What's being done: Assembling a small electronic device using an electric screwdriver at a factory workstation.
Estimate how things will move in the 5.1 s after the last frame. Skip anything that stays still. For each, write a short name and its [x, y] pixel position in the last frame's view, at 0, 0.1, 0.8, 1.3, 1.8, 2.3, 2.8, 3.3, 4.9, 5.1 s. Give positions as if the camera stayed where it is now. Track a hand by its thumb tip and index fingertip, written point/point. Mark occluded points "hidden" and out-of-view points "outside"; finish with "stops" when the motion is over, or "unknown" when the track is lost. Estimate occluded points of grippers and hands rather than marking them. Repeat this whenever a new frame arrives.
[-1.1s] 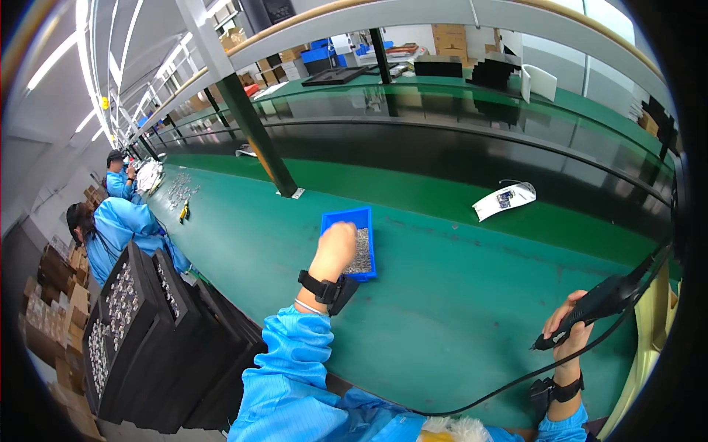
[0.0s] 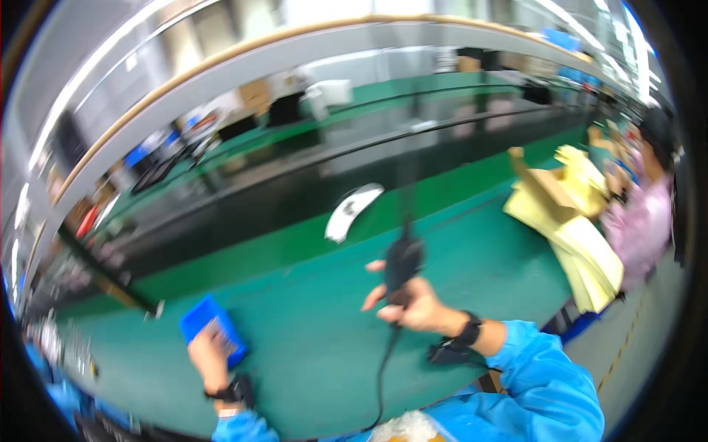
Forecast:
black electric screwdriver: [403, 269] [367, 274] [354, 271] [346, 271] [332, 264] [330, 271] [318, 279] [366, 278] [380, 254] [380, 255]
right hand: [378, 312]/[375, 289] [364, 319]/[360, 296] [351, 314]/[344, 279] [346, 305]/[336, 280] [329, 302]/[315, 294] [329, 312]/[315, 304] [314, 316]/[311, 305] [352, 316]/[334, 291] [376, 278]/[357, 261] [378, 281]/[358, 265]

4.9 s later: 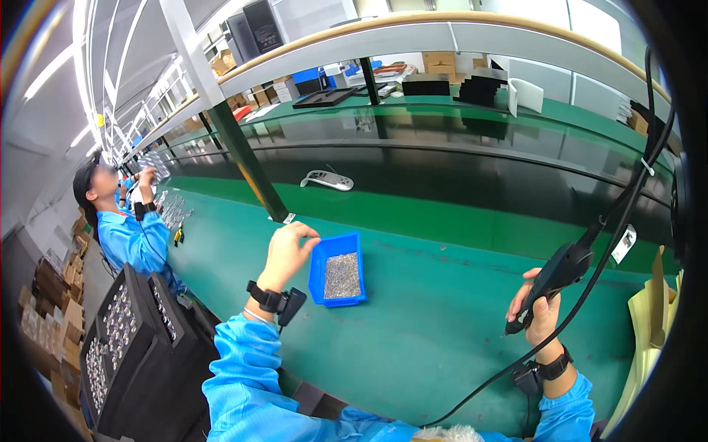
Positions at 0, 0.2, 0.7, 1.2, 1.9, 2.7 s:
black electric screwdriver: [553, 281] [553, 282] [562, 290] [564, 294] [605, 339] [549, 327]
white device shell with circuit board: [329, 180] [329, 180] [345, 183] [366, 184] [471, 360] [468, 363]
left hand: [317, 242]/[313, 238] [309, 215]/[307, 213] [327, 198]/[327, 195] [348, 195]/[348, 196] [451, 393]/[452, 388] [451, 371]/[450, 368]
right hand: [543, 302]/[527, 275] [544, 305]/[525, 279] [546, 315]/[532, 284] [550, 320]/[537, 285] [621, 370]/[595, 310] [564, 358]/[533, 306]

